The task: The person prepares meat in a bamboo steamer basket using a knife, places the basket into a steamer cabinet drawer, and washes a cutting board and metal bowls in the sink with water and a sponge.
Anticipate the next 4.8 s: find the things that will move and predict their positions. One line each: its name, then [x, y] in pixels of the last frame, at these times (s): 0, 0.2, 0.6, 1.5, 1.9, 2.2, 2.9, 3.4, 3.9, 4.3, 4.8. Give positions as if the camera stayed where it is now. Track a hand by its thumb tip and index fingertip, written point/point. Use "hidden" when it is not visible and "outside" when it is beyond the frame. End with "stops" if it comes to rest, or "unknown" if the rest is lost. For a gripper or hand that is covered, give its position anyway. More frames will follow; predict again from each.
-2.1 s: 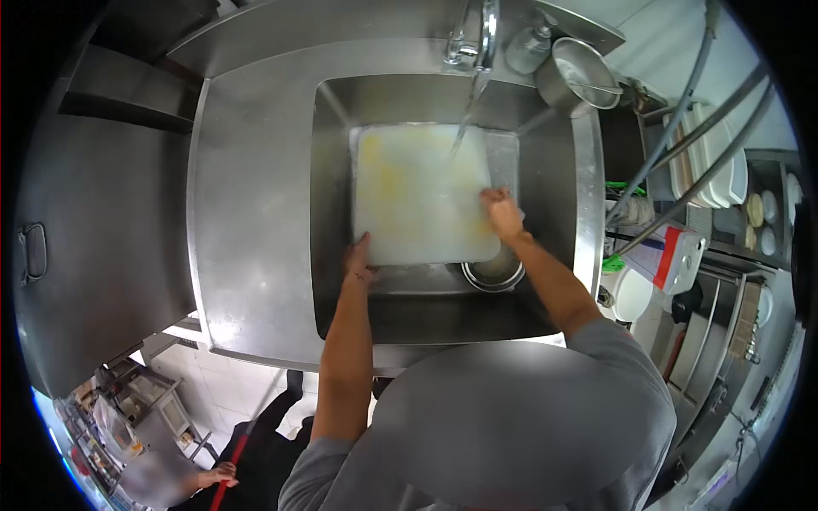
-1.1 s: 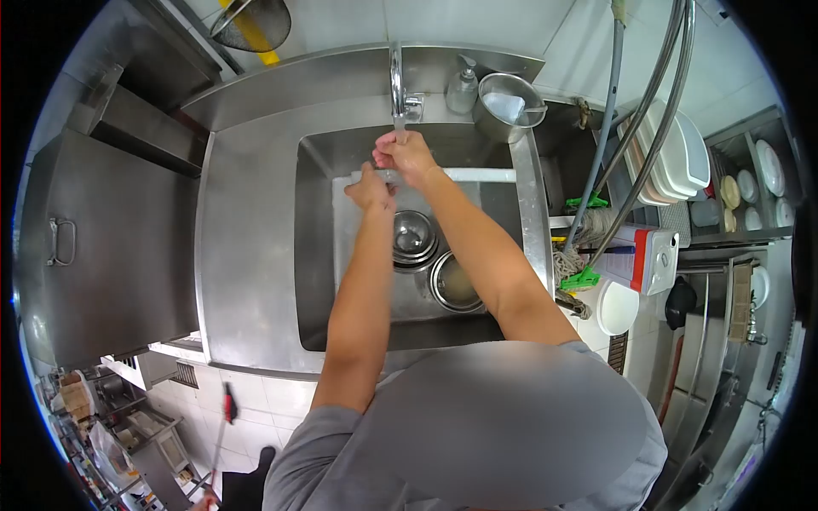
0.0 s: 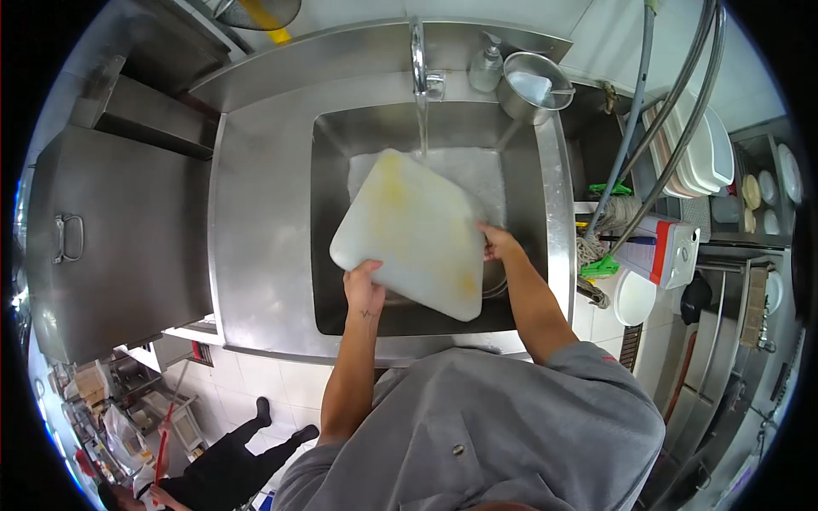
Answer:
white plastic cutting board: [413, 231] [414, 237] [429, 202] [429, 210] [463, 211] [451, 263] [390, 197] [323, 236] [298, 226] [282, 181] [273, 166]
left hand: [377, 262]/[369, 242] [368, 288]/[364, 267] [328, 265]/[344, 250] [333, 219]/[345, 235] [337, 211]/[367, 211] [335, 205]/[356, 202] [314, 199]/[312, 185] [218, 344]/[202, 317] [223, 276]/[216, 263] [232, 253]/[220, 242] [300, 243]/[277, 209]
right hand: [475, 223]/[475, 238] [478, 211]/[482, 219] [510, 174]/[510, 173] [525, 177]/[515, 188] [596, 239]/[577, 219] [610, 271]/[592, 261] [486, 166]/[472, 174] [391, 148]/[374, 155] [352, 231]/[351, 212] [316, 186]/[326, 171] [322, 160]/[332, 150]

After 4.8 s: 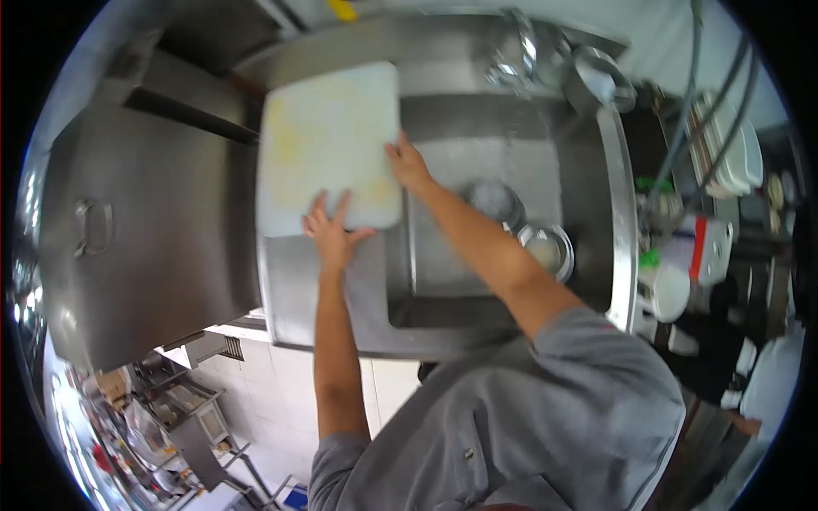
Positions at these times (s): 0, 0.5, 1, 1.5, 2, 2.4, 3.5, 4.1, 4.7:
light blue sponge: [597, 83] [597, 83] [597, 83] [597, 83] [597, 83] [597, 83] [602, 62] [568, 250] [570, 257]
wide steel bowl: [544, 253] [544, 253] [541, 256] [535, 188] [501, 172] [512, 169] [512, 169] [512, 169] [500, 162]
small steel bowl: [491, 203] [491, 203] [484, 213] [437, 205] [435, 204] [436, 195] stops
medium steel bowl: hidden [488, 212] [485, 216] [438, 207] [437, 206] [436, 196] stops
wide steel bowl: hidden [487, 218] [487, 218] [440, 208] [439, 207] [437, 199] stops
left hand: [373, 232]/[349, 194] [462, 248]/[446, 226] [481, 225]/[481, 229] [431, 224]/[416, 221] [428, 225]/[415, 235] [499, 145]/[500, 141] [420, 225]/[400, 229] [468, 165]/[464, 154] [490, 153]/[492, 141]
right hand: [396, 144]/[403, 135] [504, 209]/[518, 203] [555, 242]/[557, 226] [554, 195]/[558, 182] [525, 188]/[529, 172] [557, 118]/[554, 109] [606, 74]/[614, 60] [575, 250]/[572, 234] [578, 257]/[572, 241]

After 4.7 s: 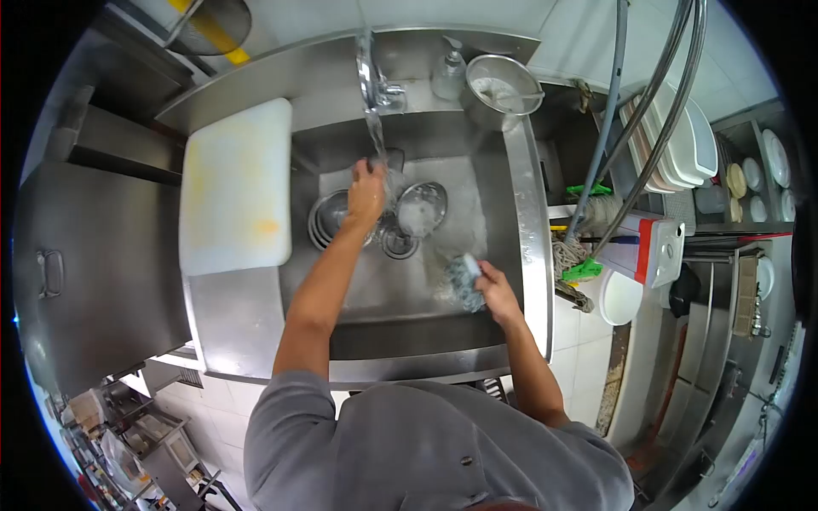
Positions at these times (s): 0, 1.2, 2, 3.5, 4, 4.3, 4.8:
light blue sponge: [467, 282] hidden [406, 241] [332, 215] [426, 230] [498, 112] [486, 79]
wide steel bowl: [386, 189] [401, 225] [384, 246] [381, 251] [401, 274] [417, 291] [419, 288]
left hand: [379, 180]/[380, 167] [387, 240]/[380, 232] [374, 258]/[366, 242] [381, 240]/[396, 233] [384, 273]/[375, 263] [403, 272]/[398, 263] [410, 214]/[402, 213]
right hand: [476, 282]/[471, 264] [424, 238]/[422, 225] [411, 241]/[402, 227] [326, 234]/[330, 192] [419, 221]/[421, 220] [490, 108]/[509, 99] [482, 79]/[485, 83]

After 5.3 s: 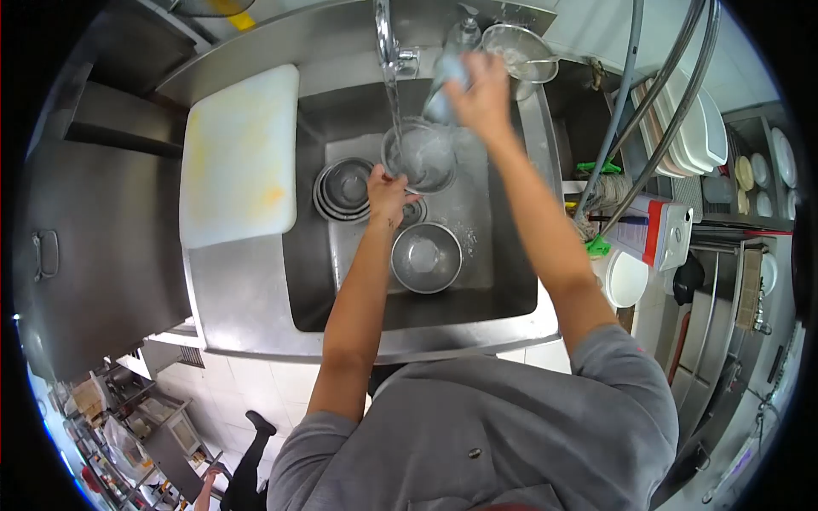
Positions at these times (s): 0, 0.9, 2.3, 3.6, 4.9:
light blue sponge: [447, 84] [410, 224] [509, 241] [399, 222] [504, 243]
medium steel bowl: [421, 156] [405, 242] [431, 255] hidden hidden
small steel bowl: [348, 185] [348, 185] [348, 185] [390, 212] [433, 247]
left hand: [405, 176]/[397, 171] [393, 245]/[390, 228] [386, 213]/[380, 215] [381, 219]/[377, 209] [351, 197]/[336, 193]
right hand: [447, 80]/[462, 56] [411, 229]/[396, 214] [516, 220]/[503, 225] [394, 213]/[388, 200] [515, 227]/[501, 227]

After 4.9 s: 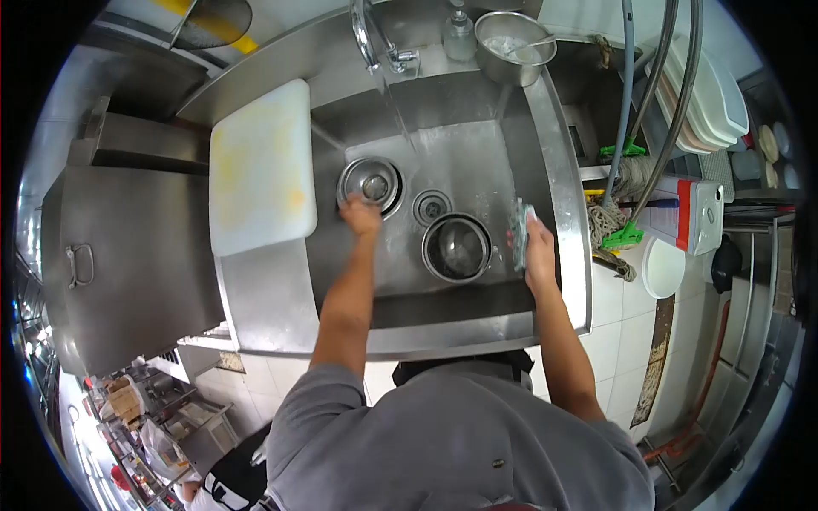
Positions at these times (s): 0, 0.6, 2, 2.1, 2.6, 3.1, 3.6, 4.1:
light blue sponge: [521, 234] [507, 250] [432, 187] [425, 221] [462, 231] [513, 245] [518, 252] [472, 154]
medium steel bowl: [371, 184] [393, 183] [395, 208] [378, 199] [424, 212] [459, 239] stops
wide steel bowl: [371, 190] [391, 184] [442, 177] [442, 177] [442, 177] [430, 172] [432, 172] [459, 181]
left hand: [373, 200]/[358, 197] [373, 193]/[367, 187] [399, 207]/[402, 196] [399, 194]/[411, 186] [408, 201]/[423, 198] [408, 184]/[399, 182] [401, 170]/[392, 161] [433, 195]/[425, 191]
right hand: [530, 216]/[517, 218] [514, 233]/[503, 236] [438, 189]/[431, 163] [421, 225]/[431, 189] [465, 213]/[467, 223] [518, 226]/[512, 232] [520, 234]/[516, 236] [466, 158]/[485, 155]

